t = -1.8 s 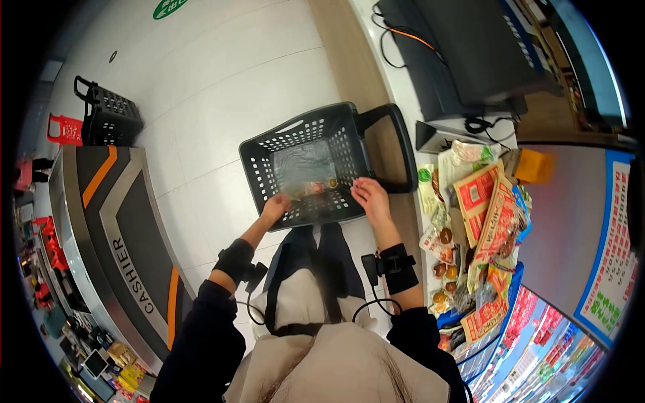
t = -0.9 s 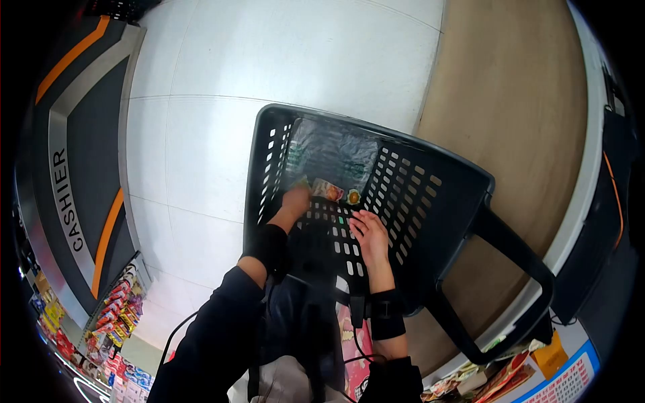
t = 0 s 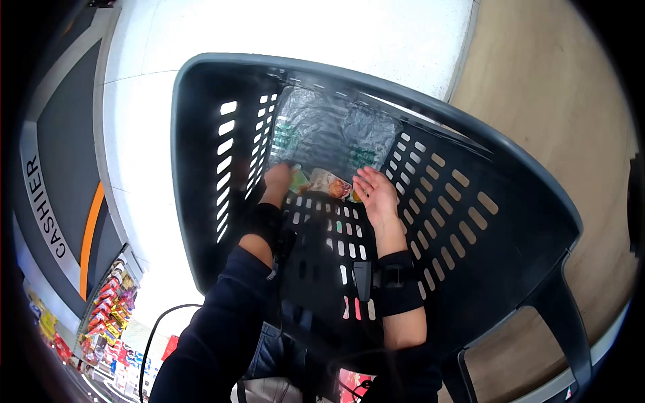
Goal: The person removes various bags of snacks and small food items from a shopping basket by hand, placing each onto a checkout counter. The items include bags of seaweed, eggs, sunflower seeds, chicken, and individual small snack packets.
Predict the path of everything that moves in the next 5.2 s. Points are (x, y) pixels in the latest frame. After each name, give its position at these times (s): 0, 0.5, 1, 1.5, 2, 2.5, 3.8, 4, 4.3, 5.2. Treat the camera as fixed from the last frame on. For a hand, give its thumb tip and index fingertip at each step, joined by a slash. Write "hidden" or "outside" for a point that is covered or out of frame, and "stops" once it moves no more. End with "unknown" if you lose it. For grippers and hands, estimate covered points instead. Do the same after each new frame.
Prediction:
green egg snack packet: (297, 180) (303, 211) outside hidden hidden outside outside stops
left hand: (294, 170)/(286, 170) (301, 211)/(280, 196) outside unknown
right hand: (373, 173)/(366, 168) (368, 260)/(358, 252) unknown

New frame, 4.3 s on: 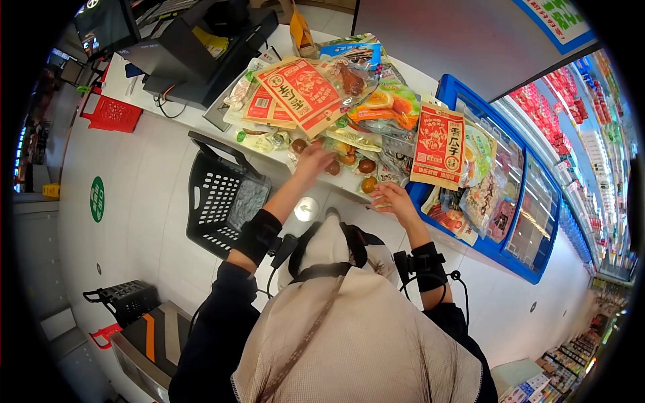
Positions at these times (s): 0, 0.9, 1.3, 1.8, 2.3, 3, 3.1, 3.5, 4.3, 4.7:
white and orange chicken snack packet: (269, 213) (269, 213) (269, 213) (269, 213) (269, 213) (266, 214) (269, 213) (275, 214) (253, 213) (202, 214)
left hand: (324, 149)/(322, 145) (259, 175)/(258, 171) (220, 243)/(220, 241) (198, 265)/(199, 262) (207, 271)/(208, 269) (217, 247)/(217, 245) (218, 243)/(218, 242) (226, 242)/(226, 241) (206, 245)/(206, 242) (174, 255)/(172, 252)
right hand: (382, 186)/(376, 187) (353, 185)/(349, 187) (290, 212)/(289, 215) (236, 227)/(237, 229) (238, 223)/(240, 223) (251, 211)/(253, 209) (254, 211)/(256, 209) (262, 210)/(261, 206) (242, 211)/(244, 208) (191, 215)/(192, 215)

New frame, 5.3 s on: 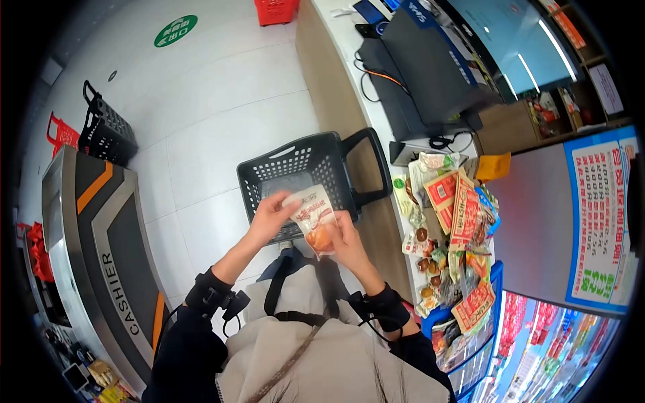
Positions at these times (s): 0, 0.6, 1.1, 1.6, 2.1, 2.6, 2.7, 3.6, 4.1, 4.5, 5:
white and orange chicken snack packet: (314, 220) (391, 245) (466, 240) (481, 223) (478, 221) stops
left hand: (299, 203)/(301, 203) (407, 236)/(407, 237) (435, 236)/(434, 229) (415, 225)/(414, 220) (415, 223)/(413, 218) (411, 225)/(410, 219) (408, 224)/(407, 218) (236, 230)/(239, 226) (245, 212)/(248, 212) (255, 205)/(257, 205) (264, 198)/(267, 198)
right hand: (329, 224)/(330, 218) (421, 264)/(419, 258) (480, 268)/(479, 267) (497, 236)/(496, 236) (491, 235)/(491, 235) (499, 235)/(501, 236) (503, 234)/(506, 233) (326, 216)/(327, 216) (304, 212)/(305, 213) (305, 205)/(305, 204) (310, 207)/(306, 205)

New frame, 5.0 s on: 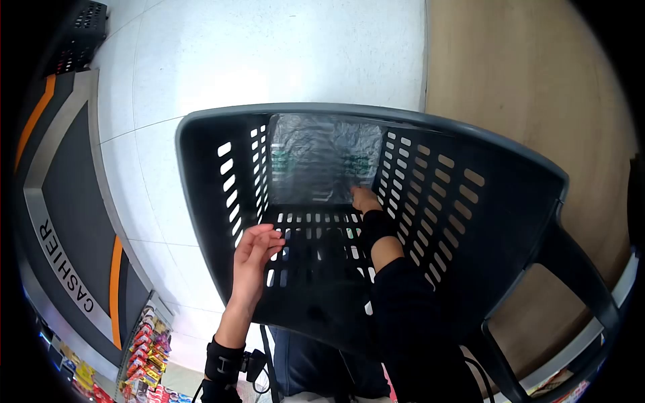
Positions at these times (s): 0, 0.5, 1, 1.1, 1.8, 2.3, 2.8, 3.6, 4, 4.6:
small clear packet with a golden egg: hidden hidden hidden hidden (361, 235) (343, 384) hidden outside outside hidden
left hand: (264, 235)/(271, 228) (273, 218)/(280, 213) unknown
right hand: (359, 201)/(353, 190) (359, 198)/(358, 190) (361, 204)/(358, 197) (360, 206)/(358, 198) (356, 236)/(358, 228) outside/(355, 389) unknown

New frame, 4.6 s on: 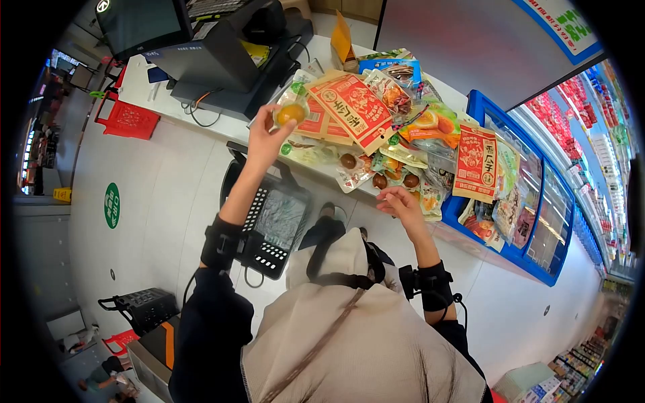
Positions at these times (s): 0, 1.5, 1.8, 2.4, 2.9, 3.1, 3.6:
small clear packet with a golden egg: (290, 115) (324, 73) hidden hidden hidden hidden hidden
left hand: (293, 120)/(284, 108) (320, 72)/(323, 67) (317, 63)/(322, 60) (286, 210)/(290, 209) (287, 242)/(291, 236) (300, 246)/(306, 238) (315, 259)/(321, 250)
right hand: (389, 195)/(383, 193) (397, 186)/(391, 184) (398, 189)/(393, 187) (394, 205)/(390, 202) (395, 199)/(390, 196) (398, 198)/(393, 196) (400, 211)/(395, 209)

